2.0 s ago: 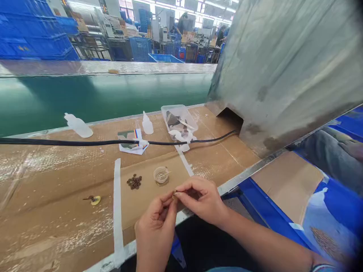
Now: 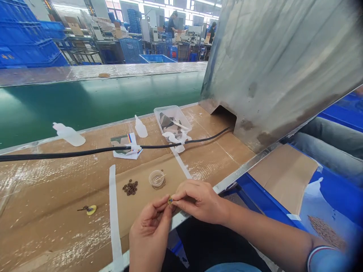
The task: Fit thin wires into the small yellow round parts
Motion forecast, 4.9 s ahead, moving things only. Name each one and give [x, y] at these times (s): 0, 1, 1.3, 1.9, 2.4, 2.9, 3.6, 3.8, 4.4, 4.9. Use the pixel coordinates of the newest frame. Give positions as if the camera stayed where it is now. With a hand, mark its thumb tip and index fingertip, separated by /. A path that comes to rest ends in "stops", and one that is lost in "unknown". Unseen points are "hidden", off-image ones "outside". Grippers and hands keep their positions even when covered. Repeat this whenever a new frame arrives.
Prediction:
thin dark wire piece with blue end: [172, 199] [171, 203] [171, 203] [171, 206] [172, 203] [173, 200] [171, 207] [172, 207] [173, 204] [173, 200]
left hand: [174, 207]/[168, 198] [169, 207]/[165, 201] [169, 208]/[164, 203] [170, 210]/[165, 204] [172, 211]/[165, 201] [172, 207]/[167, 196] [174, 209]/[166, 204] [172, 211]/[167, 205] [173, 207]/[166, 200] [173, 209]/[167, 196]
right hand: [176, 206]/[175, 201] [178, 211]/[175, 208] [178, 215]/[174, 210] [177, 218]/[174, 212] [178, 212]/[176, 207] [177, 204]/[177, 200] [176, 212]/[175, 209] [176, 213]/[176, 210] [177, 209]/[176, 207] [177, 204]/[177, 200]

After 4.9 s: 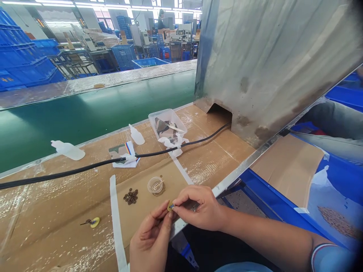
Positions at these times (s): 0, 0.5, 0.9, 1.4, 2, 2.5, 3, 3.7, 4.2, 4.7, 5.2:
small yellow round part: [170, 207] [169, 207] [168, 207] [168, 206] [167, 205] [166, 202] [165, 205] [166, 209] [167, 207] [166, 207] [162, 207]
thin dark wire piece with blue end: [173, 206] [172, 204] [171, 203] [170, 202] [169, 201] [170, 199] [169, 207] [170, 212] [171, 209] [170, 204] [165, 200]
left hand: [174, 215]/[168, 202] [171, 213]/[168, 204] [170, 213]/[167, 204] [168, 213]/[167, 203] [167, 211]/[165, 201] [167, 210]/[162, 201] [168, 213]/[164, 210] [169, 219]/[165, 213] [171, 216]/[166, 209] [168, 213]/[164, 202] [163, 212]/[161, 201]
right hand: [177, 210]/[176, 206] [174, 207]/[174, 202] [172, 208]/[172, 202] [173, 207]/[173, 202] [170, 205]/[172, 200] [172, 203]/[171, 198] [176, 217]/[172, 215] [177, 221]/[174, 219] [177, 213]/[174, 210] [174, 208]/[170, 201] [174, 206]/[169, 197]

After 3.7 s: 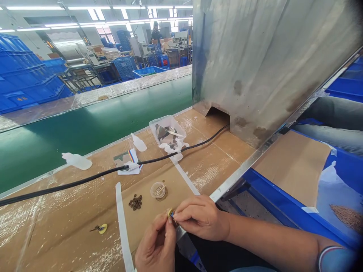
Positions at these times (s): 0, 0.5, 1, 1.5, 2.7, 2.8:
thin dark wire piece with blue end: [173, 216] [173, 213] [172, 208] [168, 204] [173, 211] [171, 212]
left hand: [172, 223]/[168, 217] [174, 220]/[169, 213] [171, 217]/[167, 206] [166, 216]/[165, 205] [169, 217]/[163, 207] [168, 217]/[164, 209]
right hand: [180, 224]/[177, 223] [179, 216]/[177, 214] [177, 212]/[172, 205] [177, 210]/[172, 201] [177, 217]/[174, 210] [177, 218]/[174, 212]

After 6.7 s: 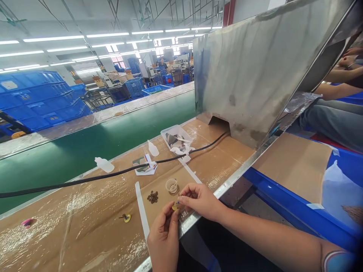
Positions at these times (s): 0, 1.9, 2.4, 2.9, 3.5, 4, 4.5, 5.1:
small yellow round part: [175, 207] [175, 216] [174, 212] [173, 209] [173, 207] [173, 208] [174, 208] hidden
thin dark wire piece with blue end: [178, 200] hidden hidden [240, 193] [193, 177] stops
left hand: [178, 213]/[173, 204] [194, 216]/[180, 212] unknown
right hand: [179, 199]/[181, 198] [210, 203]/[207, 203] unknown

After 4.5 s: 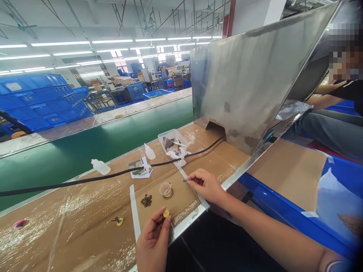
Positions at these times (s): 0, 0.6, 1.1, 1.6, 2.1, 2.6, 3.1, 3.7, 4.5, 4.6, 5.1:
right hand: [190, 183]/[188, 183] [190, 181]/[189, 178] [186, 183]/[185, 180] [187, 185]/[185, 183] [186, 184]/[186, 182] [187, 182]/[186, 182] [188, 183]/[185, 181] [185, 184]/[183, 178] [170, 189]/[172, 188] [169, 188]/[172, 187] [172, 186]/[175, 186]

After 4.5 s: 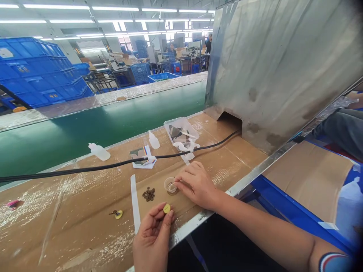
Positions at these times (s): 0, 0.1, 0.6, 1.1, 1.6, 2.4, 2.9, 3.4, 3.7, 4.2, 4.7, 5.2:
thin wooden stick: [172, 184] [172, 184] [172, 184] [176, 188] [173, 203] [172, 203] [172, 203] [173, 203] [172, 203] [173, 203] [173, 204] [173, 198]
right hand: [177, 184]/[178, 184] [175, 183]/[178, 182] [178, 181]/[182, 182] [184, 179]/[187, 183] [179, 194]/[182, 196] [177, 198]/[180, 198] [177, 198]/[181, 199] [179, 195]/[183, 197] [179, 196]/[182, 198] [179, 196]/[182, 197] [178, 200]/[182, 200] [181, 190]/[184, 192]

